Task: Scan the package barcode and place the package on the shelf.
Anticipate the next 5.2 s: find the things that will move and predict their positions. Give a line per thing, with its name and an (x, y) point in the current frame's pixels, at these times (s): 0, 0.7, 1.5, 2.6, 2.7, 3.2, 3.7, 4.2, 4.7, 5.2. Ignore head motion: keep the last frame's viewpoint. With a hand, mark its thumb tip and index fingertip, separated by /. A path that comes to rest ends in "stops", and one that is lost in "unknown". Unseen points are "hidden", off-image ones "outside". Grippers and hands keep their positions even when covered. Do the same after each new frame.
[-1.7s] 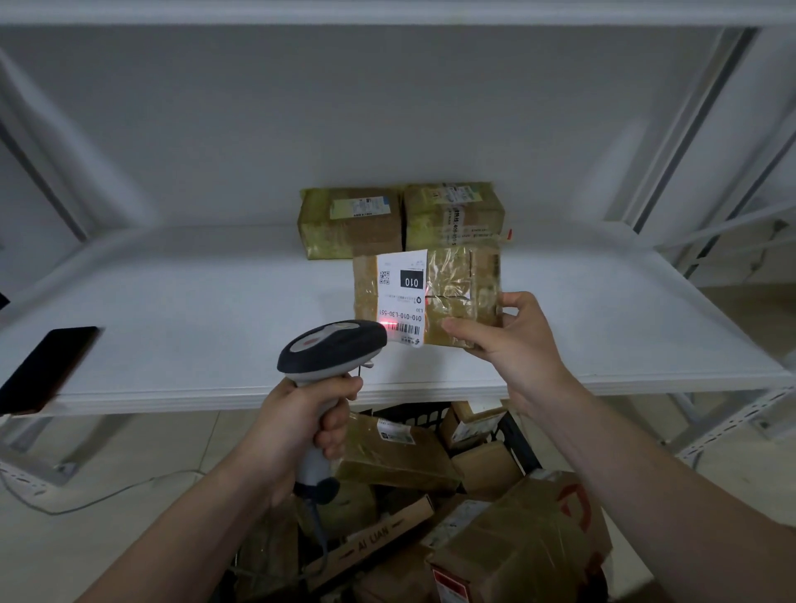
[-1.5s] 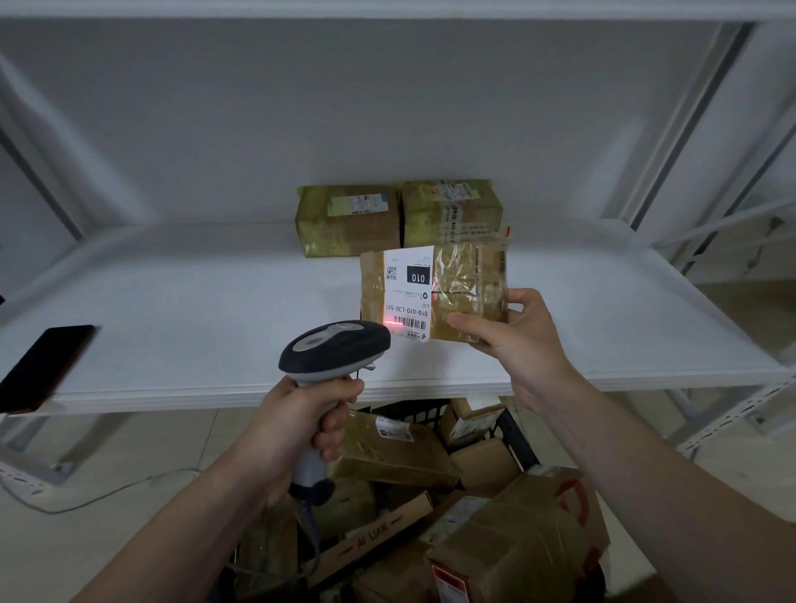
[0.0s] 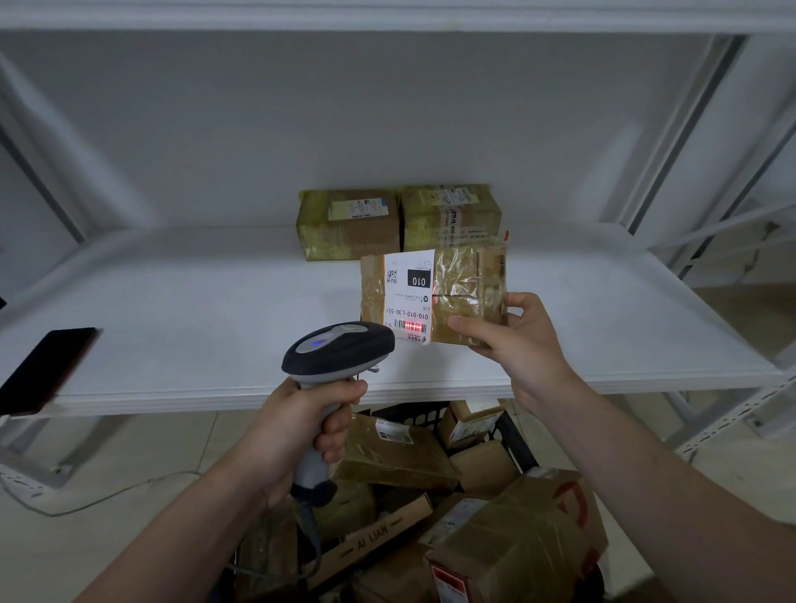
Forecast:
black and gray barcode scanner: (335, 358) (332, 355) (365, 348) (390, 328) (390, 326) (392, 343) (394, 431) (365, 437) (317, 368) (335, 351)
small taped box with 010 label: (433, 295) (438, 311) (474, 318) (467, 259) stops
long cardboard box with red markings: (517, 546) (517, 546) (517, 546) (517, 546) (517, 546) (517, 546) (514, 568) (500, 552) (474, 376) (489, 340)
left hand: (373, 386)/(347, 412) (364, 380)/(354, 394) (398, 371)/(386, 385) (415, 351)/(408, 360) (413, 350)/(409, 356) (417, 367)/(393, 391) (402, 474)/(384, 479) (373, 480)/(345, 490) (352, 406)/(354, 404) (365, 388)/(377, 382)
right hand: (448, 323)/(490, 297) (468, 313)/(478, 321) (438, 361)/(449, 327) (442, 310)/(450, 282) (442, 308)/(449, 278) (444, 347)/(434, 327) outside/(453, 505) (548, 598)/(471, 516) (476, 344)/(468, 359) (533, 300)/(473, 317)

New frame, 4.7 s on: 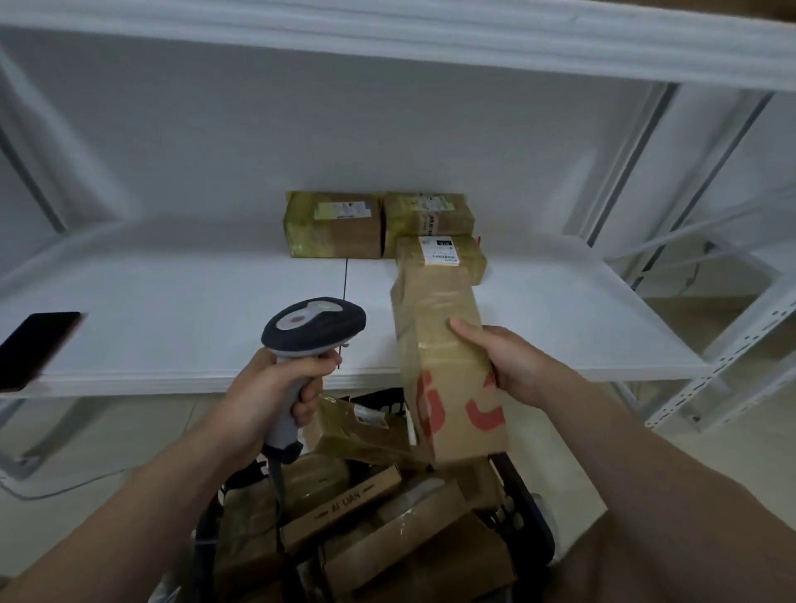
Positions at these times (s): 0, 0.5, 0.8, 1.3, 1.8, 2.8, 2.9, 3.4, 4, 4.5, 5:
black and gray barcode scanner: (310, 334) (326, 320) (323, 315) (308, 312) (318, 314) (309, 327) stops
long cardboard box with red markings: (446, 363) (461, 330) (450, 326) (431, 324) (403, 363) (431, 296) (432, 294) (425, 292) (420, 295) (421, 298) (430, 306)
left hand: (340, 365)/(340, 369) (352, 349)/(361, 350) (350, 348)/(360, 346) (334, 343)/(350, 344) (341, 345)/(356, 345) (343, 343)/(339, 344) (343, 345)/(337, 346) (342, 344)/(334, 357) (342, 346)/(332, 361) (343, 346)/(333, 360) (346, 349)/(338, 356)
right hand: (447, 324)/(441, 341) (497, 289)/(446, 304) (489, 288)/(443, 308) (469, 299)/(426, 326) (426, 315)/(416, 334) (432, 325)/(440, 303) (431, 322)/(445, 296) (425, 320)/(439, 294) (422, 322)/(435, 298) (424, 325)/(435, 303) (436, 320)/(463, 296)

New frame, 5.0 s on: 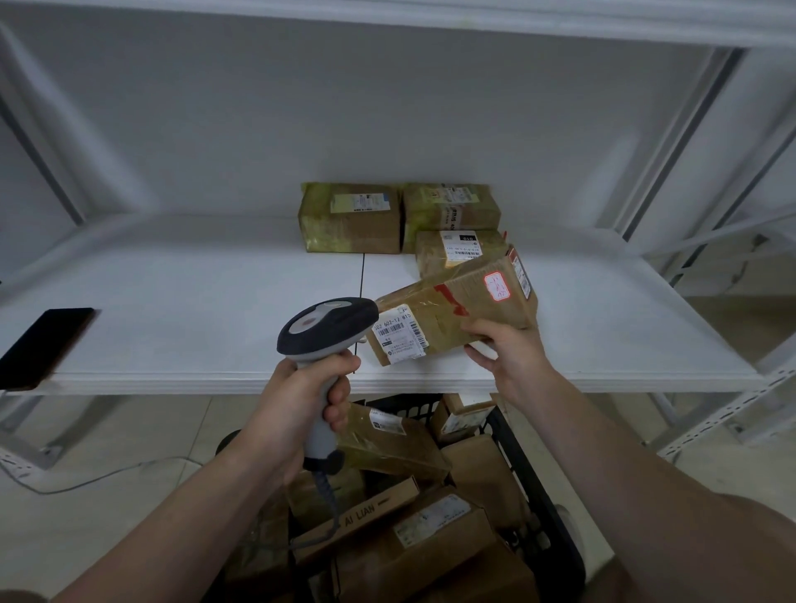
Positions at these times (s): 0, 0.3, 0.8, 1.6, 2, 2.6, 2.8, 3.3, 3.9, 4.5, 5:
black and gray barcode scanner: (326, 336) (336, 334) (345, 339) (342, 342) (346, 347) (354, 355) stops
long cardboard box with red markings: (451, 307) (463, 302) (446, 327) (442, 339) (459, 350) stops
left hand: (361, 363)/(352, 370) (371, 361)/(360, 367) (378, 367)/(368, 376) (370, 369)/(355, 387) (372, 380)/(357, 390) (377, 386)/(360, 395) (377, 386)/(357, 400) (378, 384)/(357, 400) (372, 384)/(356, 403) stops
right hand: (460, 326)/(489, 299) (486, 315)/(546, 267) (494, 355)/(508, 295) (427, 355)/(436, 294) (443, 347)/(459, 303) (443, 349)/(459, 298) stops

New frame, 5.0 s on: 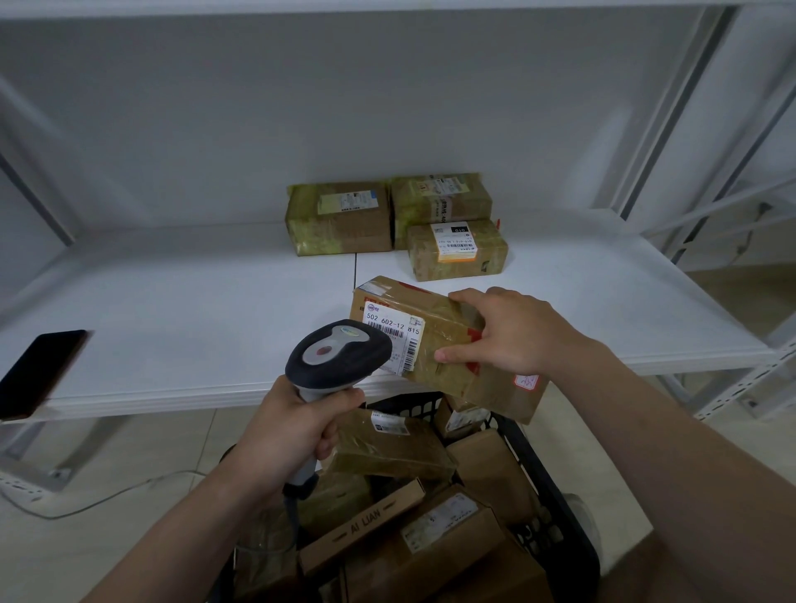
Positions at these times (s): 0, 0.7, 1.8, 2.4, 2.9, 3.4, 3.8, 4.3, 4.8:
black and gray barcode scanner: (336, 363) (335, 362) (393, 350) (423, 350) (420, 350) (420, 335) (412, 328) (404, 330) (368, 364)
long cardboard box with red markings: (449, 347) (446, 346) (561, 316) (574, 307) (569, 267) (534, 232) (520, 219) (520, 220) (517, 226)
left hand: (362, 393)/(349, 411) (360, 393)/(344, 412) (414, 380)/(400, 400) (442, 380)/(428, 397) (439, 379)/(425, 396) (440, 360)/(428, 375) (435, 349)/(418, 365) (421, 355)/(414, 366) (387, 398)/(366, 415)
right hand: (433, 351)/(448, 292) (431, 350)/(445, 293) (549, 305)/(584, 289) (557, 337)/(577, 342) (562, 319)/(577, 302) (538, 259)/(544, 250) (519, 250)/(520, 228) (503, 252)/(515, 234) (422, 433)/(427, 421)

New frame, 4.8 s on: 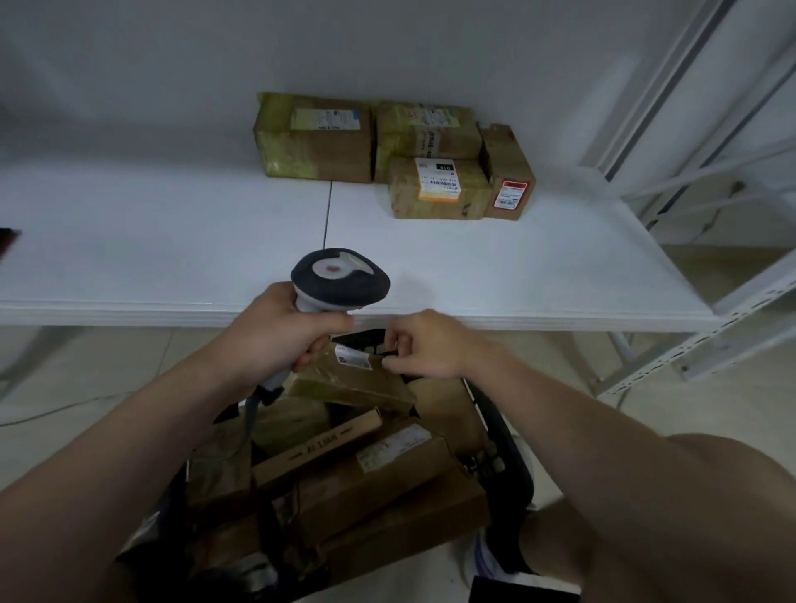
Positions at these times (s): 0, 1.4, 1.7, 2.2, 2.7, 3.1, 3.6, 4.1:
black and gray barcode scanner: (337, 285) (256, 265) (270, 258) (302, 275) (299, 274) (298, 278) (297, 274) (292, 265)
flat taped cardboard box: (352, 378) (375, 355) (406, 339) (404, 300) (404, 277) (403, 277) (387, 262) (394, 273)
left hand: (354, 322)/(330, 336) (282, 309)/(253, 322) (293, 302)/(269, 317) (323, 311)/(296, 329) (333, 310)/(304, 325) (323, 309)/(294, 331) (323, 303)/(293, 328) (321, 302)/(311, 314)
right hand: (385, 364)/(392, 354) (361, 330)/(347, 326) (403, 304)/(401, 273) (418, 241)/(437, 226) (463, 222)/(476, 224) (418, 301)/(436, 238) (436, 270)/(443, 252) (415, 248)/(444, 252)

